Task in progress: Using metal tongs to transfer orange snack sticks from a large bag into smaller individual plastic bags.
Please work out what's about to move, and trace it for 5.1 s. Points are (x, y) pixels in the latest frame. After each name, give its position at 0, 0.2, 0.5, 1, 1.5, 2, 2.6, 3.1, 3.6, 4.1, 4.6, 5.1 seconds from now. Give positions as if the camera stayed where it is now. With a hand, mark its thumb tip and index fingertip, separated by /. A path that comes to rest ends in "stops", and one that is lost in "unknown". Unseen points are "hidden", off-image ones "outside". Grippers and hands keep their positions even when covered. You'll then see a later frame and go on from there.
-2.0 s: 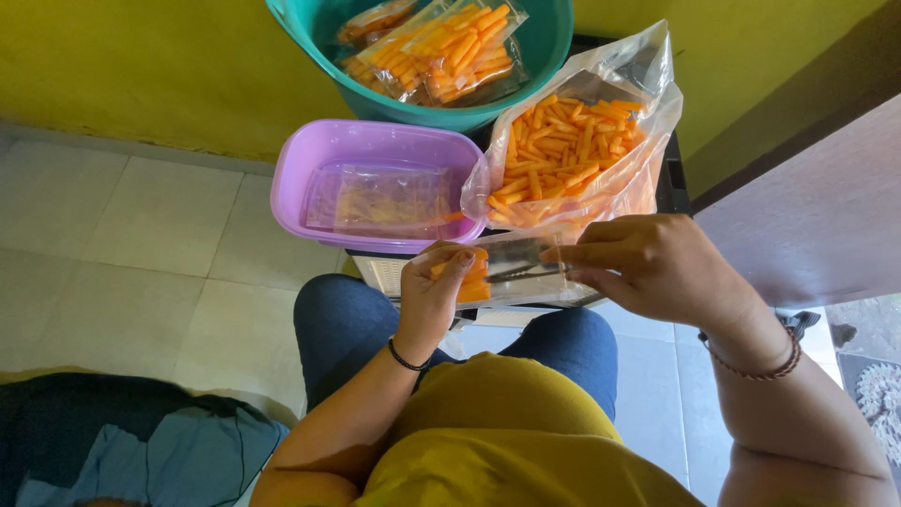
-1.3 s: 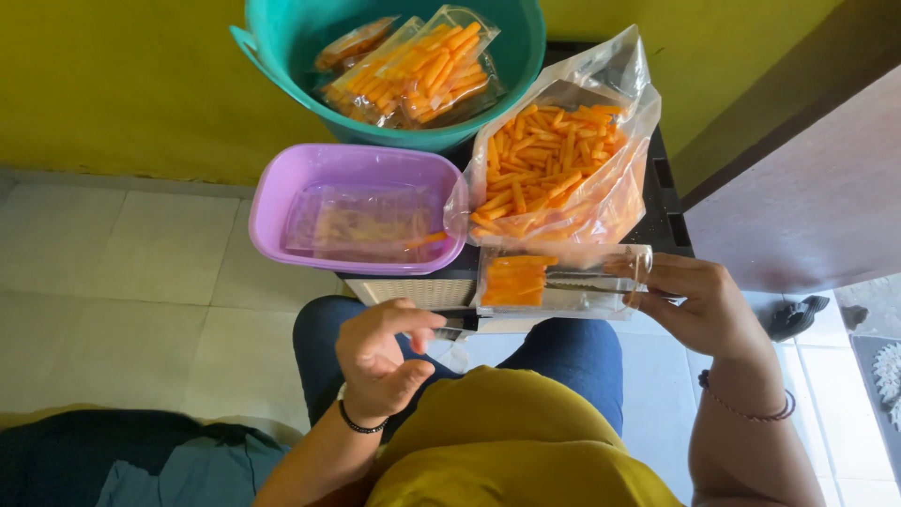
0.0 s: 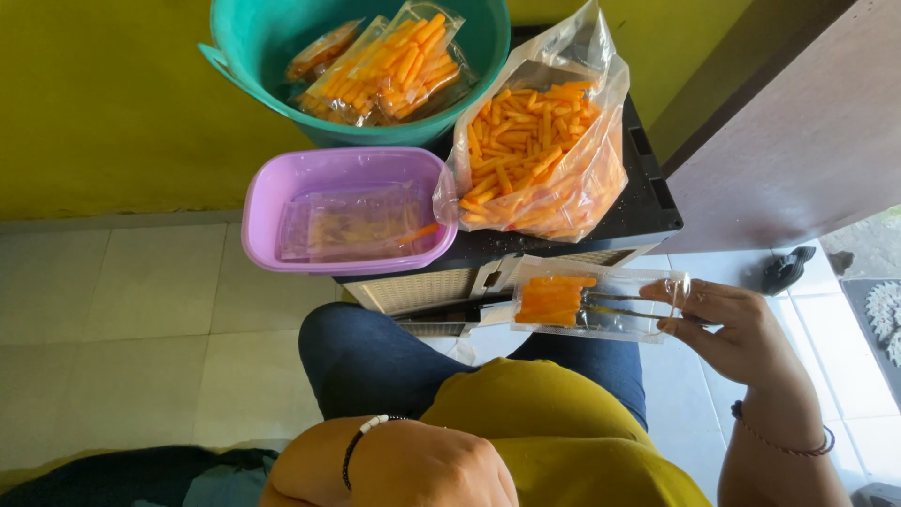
small clear plastic bag: (597, 300) (602, 293) (559, 292) (383, 243) (400, 232) (423, 212) (433, 207) (468, 214) (481, 211) (490, 218) (487, 229) (500, 224)
metal tongs: (641, 307) (645, 300) (614, 293) (621, 150) (604, 136) (610, 148) (623, 171) (605, 193) (590, 199) (581, 215) (597, 210) (587, 206)
orange snack stick: hidden hidden hidden hidden (552, 173) (541, 172) (546, 191) (523, 216) (503, 223) (495, 229) (523, 226) (505, 217)
left hand: outside/(428, 496) outside/(424, 483) (511, 401)/(523, 332) (387, 262)/(390, 224) (396, 252)/(383, 207) (426, 226)/(423, 190) (440, 223)/(433, 189) (482, 236)/(471, 209) (434, 238)/(463, 211) (443, 233)/(467, 218) (445, 241)/(460, 233) (471, 243)/(477, 240)
right hand: (665, 327)/(655, 295) (669, 322)/(662, 287) (629, 312)/(627, 298) (626, 175)/(614, 143) (631, 134)/(613, 118) (667, 143)/(643, 125) (671, 168)/(650, 152) (643, 190)/(623, 179) (626, 204)/(602, 187) (614, 221)/(589, 199) (638, 208)/(614, 193) (619, 217)/(603, 193)

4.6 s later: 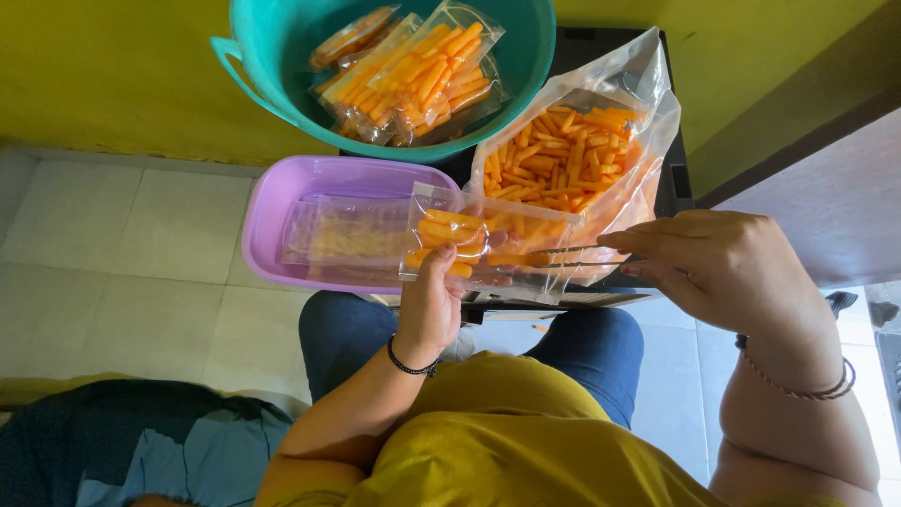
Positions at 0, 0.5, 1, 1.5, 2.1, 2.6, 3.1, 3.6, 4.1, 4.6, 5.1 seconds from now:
small clear plastic bag: (487, 244) (498, 245) (504, 239) (507, 240) (502, 247) (486, 250) (373, 204) (342, 209) (351, 215) (403, 200) (441, 204)
metal tongs: (594, 256) (587, 247) (588, 246) (602, 246) (590, 253) (568, 255) (680, 137) (643, 111) (631, 92) (638, 179) (575, 207)
orange snack stick: (515, 259) (499, 245) (511, 240) (510, 240) (494, 244) (454, 244) hidden hidden hidden hidden hidden
orange snack stick: hidden hidden hidden hidden hidden hidden hidden hidden (552, 106) (548, 162) (504, 190)
left hand: (441, 252)/(459, 244) (465, 261)/(473, 257) (466, 252)/(481, 244) (471, 249)/(483, 246) (478, 275)/(484, 251) (468, 266)/(449, 241) (343, 219)/(355, 194) (312, 228)/(328, 205) (327, 233)/(342, 206) (379, 217)/(397, 187) (413, 215)/(427, 188)
right hand: (638, 262)/(615, 242) (619, 265)/(605, 237) (617, 261)/(614, 234) (638, 261)/(626, 240) (611, 276)/(605, 245) (593, 273)/(595, 247) (696, 171)/(719, 134) (657, 116)/(673, 90) (663, 101)/(667, 73) (653, 199)/(653, 167) (590, 227)/(589, 205)

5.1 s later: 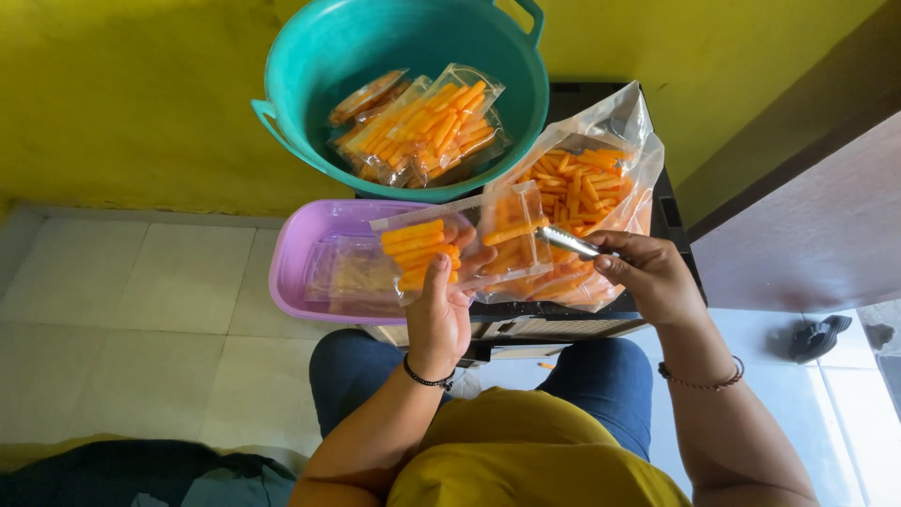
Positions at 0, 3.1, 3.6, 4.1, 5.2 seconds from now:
small clear plastic bag: (460, 245) (430, 262) (422, 263) (395, 266) (393, 273)
metal tongs: (580, 245) hidden hidden (653, 215) hidden
left hand: (435, 256)/(446, 231) (402, 272)/(403, 241) (402, 273)/(391, 242) (379, 282)/(378, 246) (374, 284)/(361, 252)

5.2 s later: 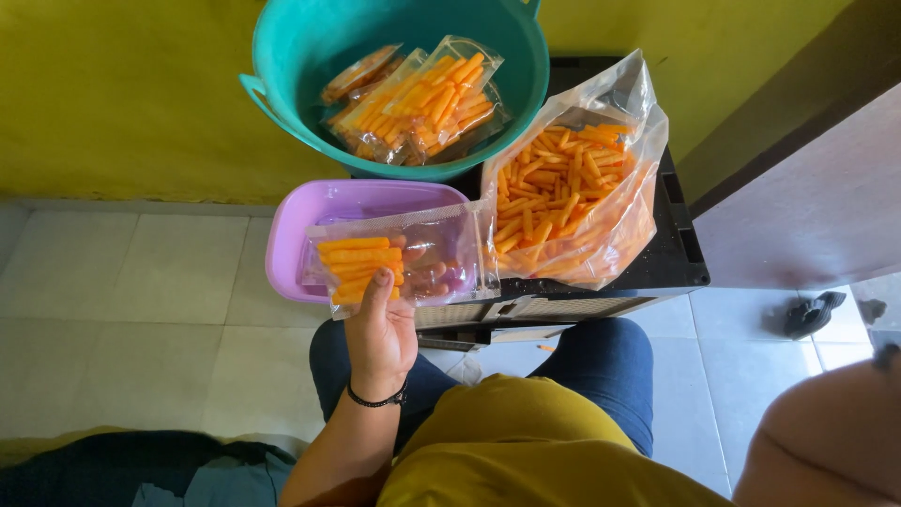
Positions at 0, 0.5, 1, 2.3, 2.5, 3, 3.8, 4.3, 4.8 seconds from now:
small clear plastic bag: (403, 259) (419, 263) (409, 264) (422, 270) (424, 269) (419, 273) (432, 249) (483, 178) (491, 178)
metal tongs: hidden hidden hidden (640, 167) (626, 174) (628, 166) (632, 151) (617, 156) (640, 149)
left hand: (384, 271)/(369, 239) (395, 276)/(396, 246) (389, 285)/(385, 249) (402, 284)/(405, 249) (403, 284)/(408, 249) (394, 287)/(402, 256) (419, 263)/(421, 231) (481, 189)/(476, 166) (487, 196)/(491, 182)

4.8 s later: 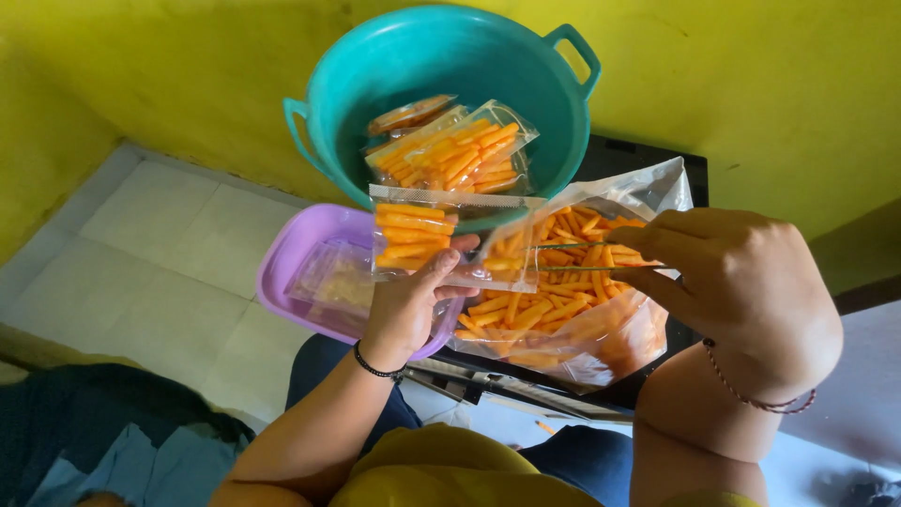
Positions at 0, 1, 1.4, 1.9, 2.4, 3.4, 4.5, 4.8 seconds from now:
small clear plastic bag: (456, 238) (449, 251) (387, 245) (391, 248) (394, 252) (396, 254) (392, 253) (389, 251)
metal tongs: (594, 256) (556, 270) (598, 239) (573, 215) (568, 227) (556, 253) (539, 235) (552, 225)
orange snack stick: (507, 263) (466, 282) (414, 268) stops
left hand: (443, 254)/(459, 241) (439, 272)/(459, 267) (379, 270)/(391, 250) (380, 272)/(386, 237) (383, 271)/(391, 242) (395, 275)/(394, 243) (390, 273)/(390, 242) (388, 272)/(387, 241)
right hand: (631, 264)/(619, 236) (595, 271)/(570, 248) (634, 251)/(636, 229) (588, 221)/(605, 209) (592, 230)/(595, 214) (589, 252)/(581, 235) (563, 238)/(558, 223) (573, 227)/(569, 205)

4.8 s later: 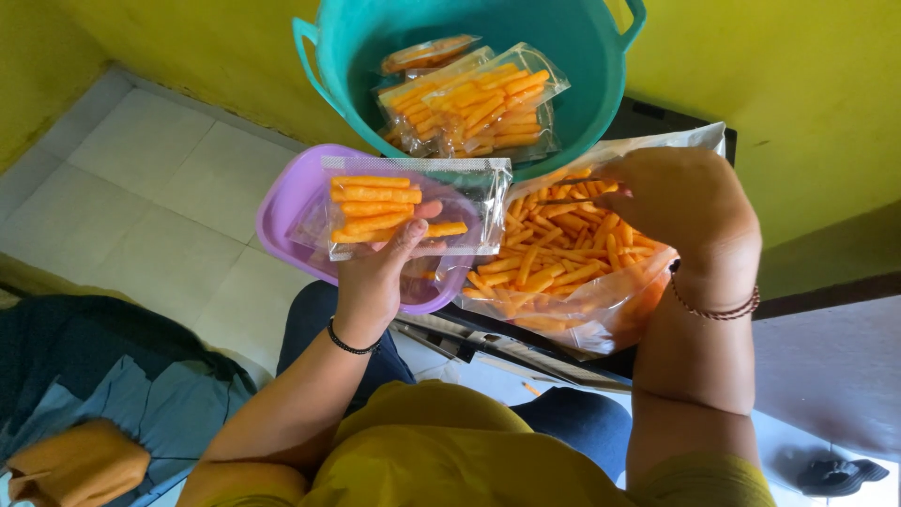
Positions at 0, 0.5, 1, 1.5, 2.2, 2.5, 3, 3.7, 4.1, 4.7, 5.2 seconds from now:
small clear plastic bag: (417, 207) (417, 207) (417, 209) (416, 210) (439, 217) (447, 224) (453, 220) (447, 216) (440, 213) (433, 210) (370, 196)
metal tongs: (584, 193) (627, 172) (628, 177) (627, 177) (616, 229) (619, 230) (602, 239) (587, 226) (585, 222) (559, 222) (585, 199)
orange snack stick: (445, 230) (444, 229) (445, 232) (445, 233) (465, 239) (472, 241) (475, 242) (462, 240) (459, 238) (458, 236) (405, 221)
orange snack stick: hidden hidden hidden (584, 184) (541, 229) (544, 227) (500, 234) (481, 229) (473, 227) (461, 224) (405, 207)
left hand: (415, 228)/(414, 196) (415, 229)/(415, 197) (417, 230)/(412, 196) (415, 230)/(410, 195) (443, 240)/(434, 203) (449, 245)/(445, 211) (447, 241)/(451, 222) (427, 234)/(436, 206) (424, 233)/(433, 222) (425, 228)/(432, 199) (369, 220)/(368, 192)
right hand: (608, 196)/(605, 173) (645, 179)/(647, 157) (651, 183)/(649, 166) (650, 184)/(645, 170) (652, 231)/(649, 217) (659, 230)/(652, 218) (632, 239)/(625, 219) (624, 238)/(602, 195) (622, 225)/(605, 203) (598, 226)/(576, 201) (616, 205)/(615, 187)

